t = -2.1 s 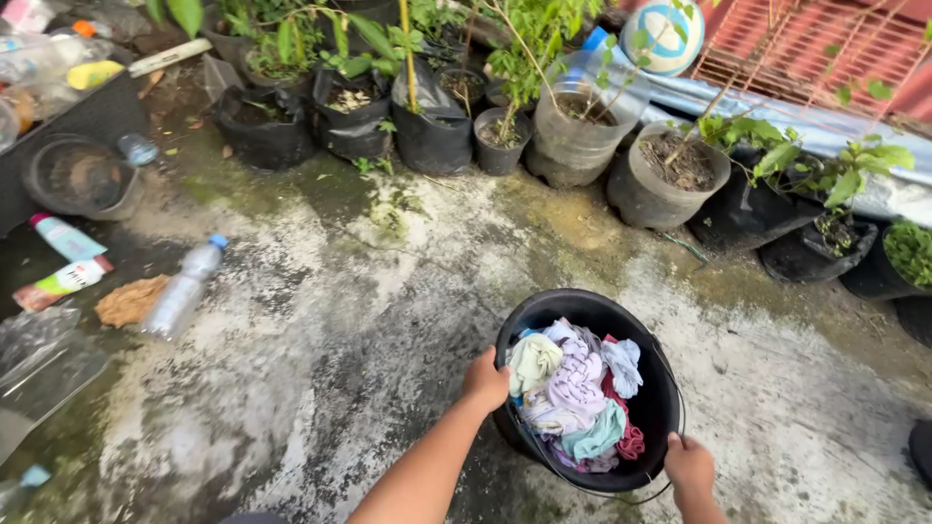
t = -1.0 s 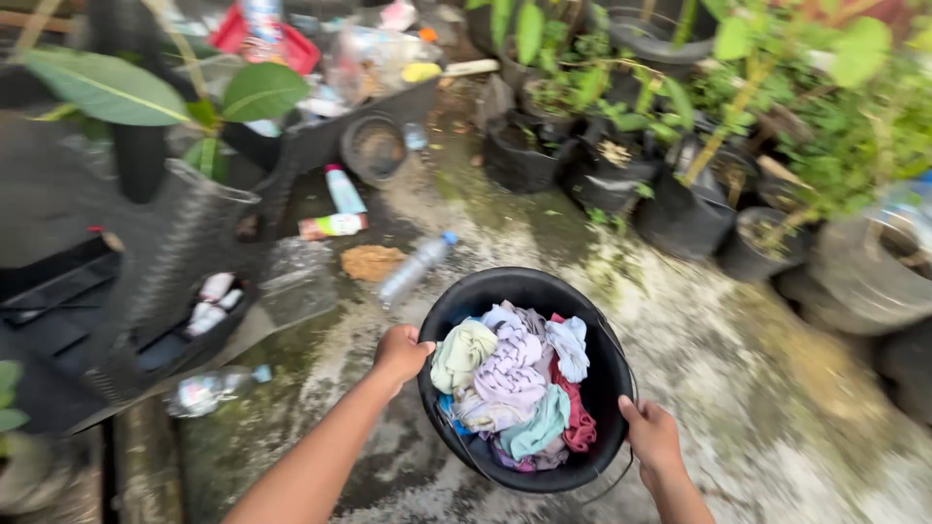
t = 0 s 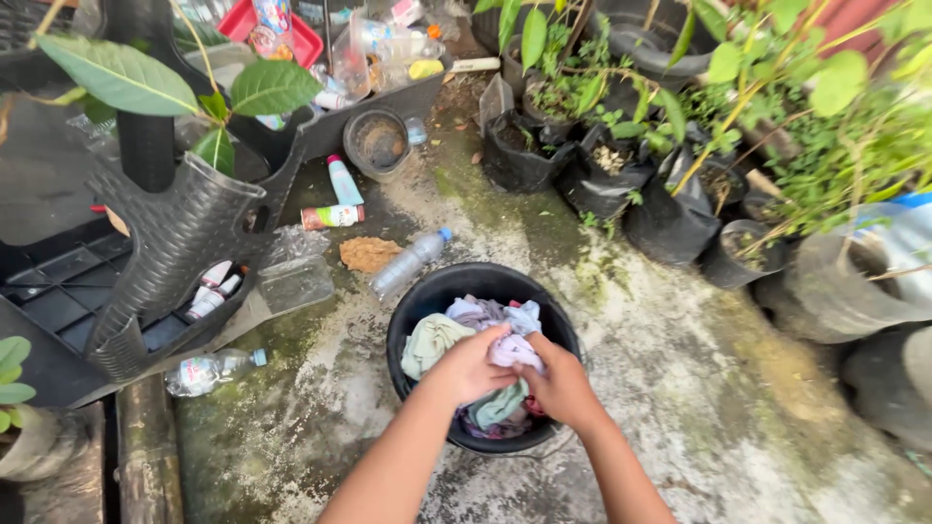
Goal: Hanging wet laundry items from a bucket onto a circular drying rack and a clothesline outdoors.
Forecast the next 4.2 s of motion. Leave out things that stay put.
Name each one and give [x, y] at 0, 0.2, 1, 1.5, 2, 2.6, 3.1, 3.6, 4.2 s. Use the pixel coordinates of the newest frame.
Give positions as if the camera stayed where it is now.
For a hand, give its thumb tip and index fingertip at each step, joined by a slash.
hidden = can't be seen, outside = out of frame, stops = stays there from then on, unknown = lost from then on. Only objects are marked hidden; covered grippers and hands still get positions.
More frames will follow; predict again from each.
lilac striped sock: [515, 351] [523, 354] [728, 174] outside hidden outside outside outside outside
left hand: [504, 327]/[517, 341] [523, 333]/[531, 317] unknown
right hand: [516, 372]/[518, 344] [551, 380]/[549, 340] unknown

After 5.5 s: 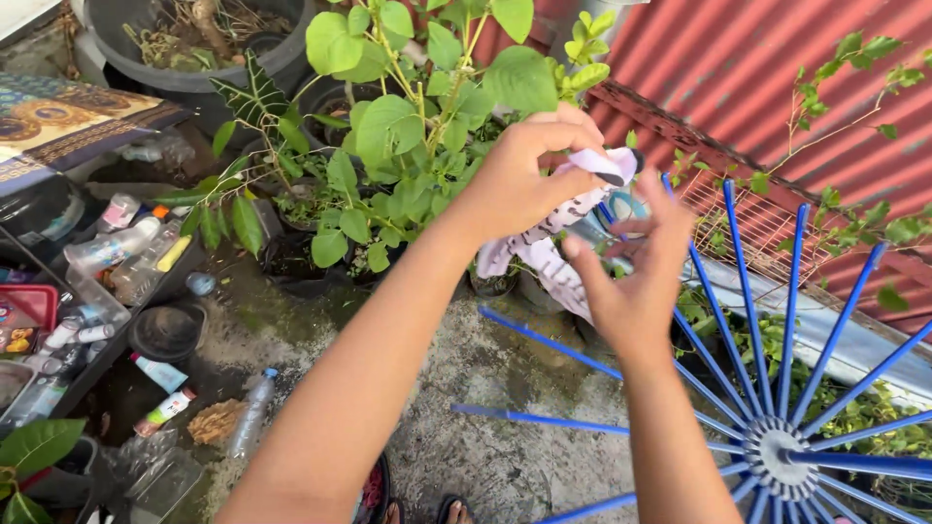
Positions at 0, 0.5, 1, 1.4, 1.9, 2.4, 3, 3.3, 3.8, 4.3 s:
lilac striped sock: [561, 207] [461, 238] [514, 256] [524, 177] [512, 158] [600, 240] [705, 319] [702, 329] [596, 338] [596, 338]
left hand: [597, 183]/[604, 166] [544, 194]/[524, 210] [484, 309]/[491, 305] [491, 161]/[489, 155] [476, 134]/[469, 127] [561, 206]/[559, 204] [652, 272]/[625, 265] [651, 265]/[654, 262] [486, 256]/[500, 248] outside
right hand: [565, 244]/[642, 176] [561, 226]/[569, 239] [587, 229]/[583, 241] [604, 232]/[607, 226] [586, 203]/[577, 210] [665, 310]/[665, 320] [784, 434]/[770, 442] [788, 443]/[788, 457] [799, 419]/[795, 406] unknown

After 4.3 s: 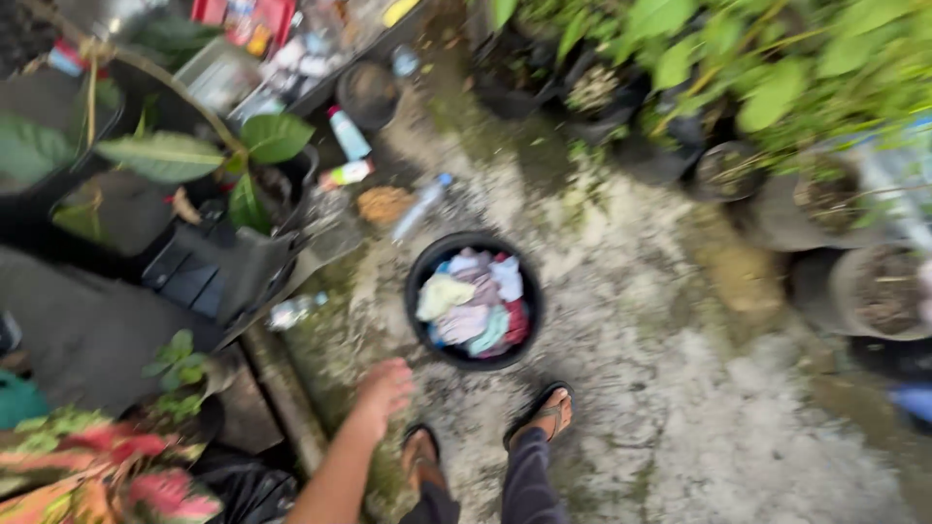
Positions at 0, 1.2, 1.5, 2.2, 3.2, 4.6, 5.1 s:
pale yellow undershirt: [441, 295] [447, 283] [535, 301] [676, 349] outside outside outside
left hand: [406, 366]/[409, 359] [464, 324]/[466, 307] [531, 333]/[522, 292] [602, 314]/[597, 311] outside outside [454, 342]/[459, 330]

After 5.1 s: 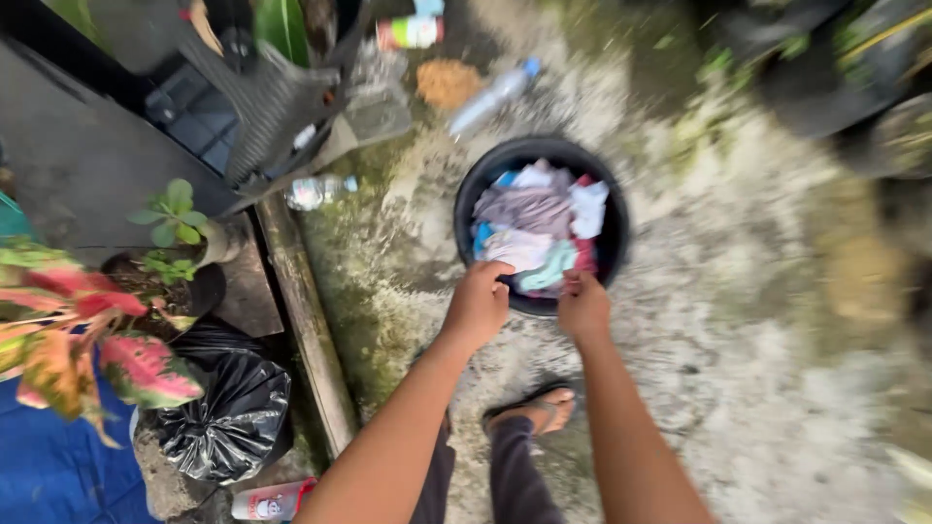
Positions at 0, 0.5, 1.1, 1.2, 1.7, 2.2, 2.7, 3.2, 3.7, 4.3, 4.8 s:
mint green underwear: [549, 266] [547, 247] [810, 238] outside hidden hidden hidden hidden hidden hidden hidden
left hand: [504, 279]/[513, 266] [519, 263]/[515, 250] [763, 234]/[748, 204] outside unknown
right hand: [568, 290]/[567, 272] [536, 269]/[551, 262] [823, 309]/[895, 299] outside unknown

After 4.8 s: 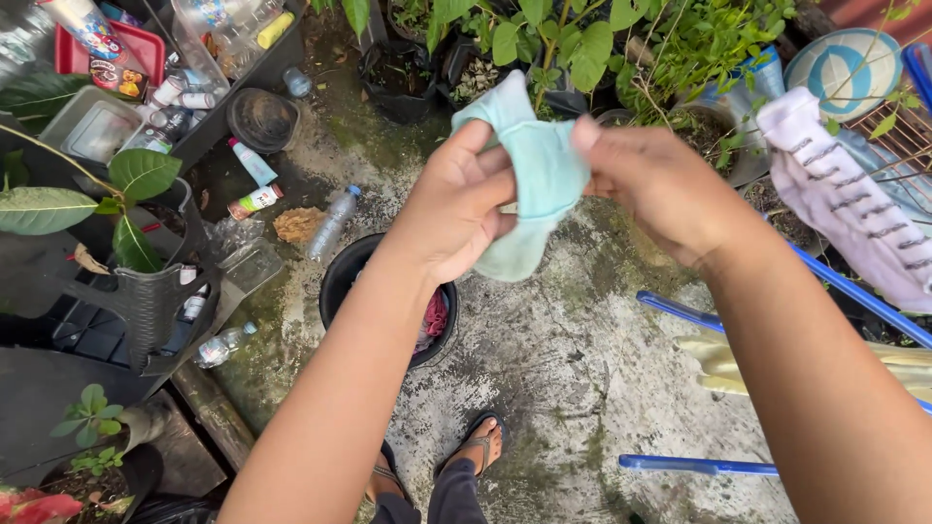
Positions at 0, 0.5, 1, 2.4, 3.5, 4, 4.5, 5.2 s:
mint green underwear: [527, 175] [554, 175] [524, 164] [614, 169] [803, 241] [790, 345] [758, 370] [675, 322]
left hand: [527, 170]/[530, 111] [508, 166]/[497, 218] [501, 191]/[531, 96] [656, 117]/[656, 82] [759, 206]/[810, 162] [741, 298]/[751, 264] [730, 333]/[736, 307] [616, 293]/[618, 279]
right hand: [582, 134]/[561, 166] [621, 84]/[595, 99] [578, 124]/[588, 109] [723, 151]/[732, 152] outside/[910, 209] [900, 372]/[919, 347] [847, 412]/[854, 382] [759, 360]/[767, 336]

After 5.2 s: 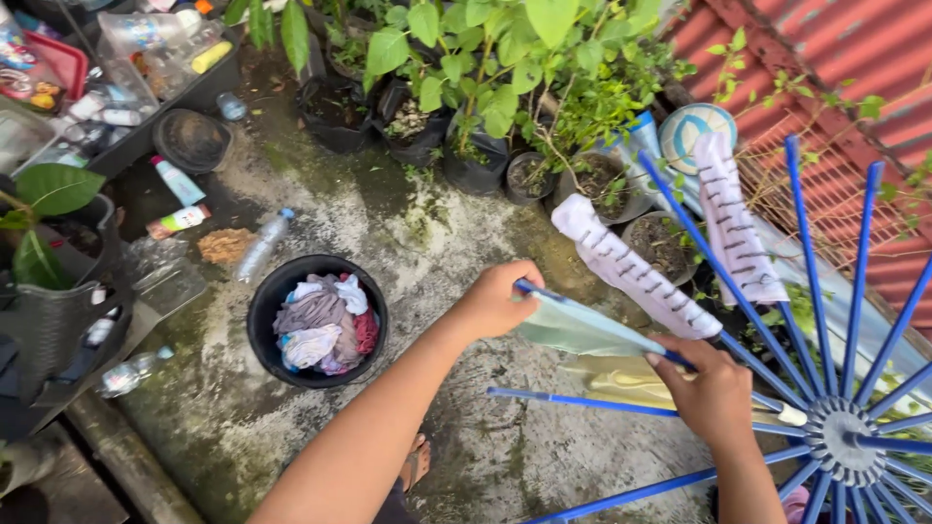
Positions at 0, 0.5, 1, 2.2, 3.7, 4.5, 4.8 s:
black laundry bucket: [317, 322] [317, 322] [317, 322] [330, 335] [402, 466] stops
mint green underwear: [585, 327] [579, 317] [570, 242] stops
white patterned underwear: [309, 346] [309, 346] [309, 346] [309, 346] [402, 502] outside outside
left hand: [537, 303]/[539, 291] [522, 287]/[522, 277] [386, 333]/[391, 321] [271, 363]/[270, 360] [390, 488]/[389, 484] outside outside
right hand: [650, 359]/[656, 338] [637, 352]/[648, 323] [637, 362]/[646, 348] [383, 364]/[393, 365] [401, 506]/[410, 508] outside outside

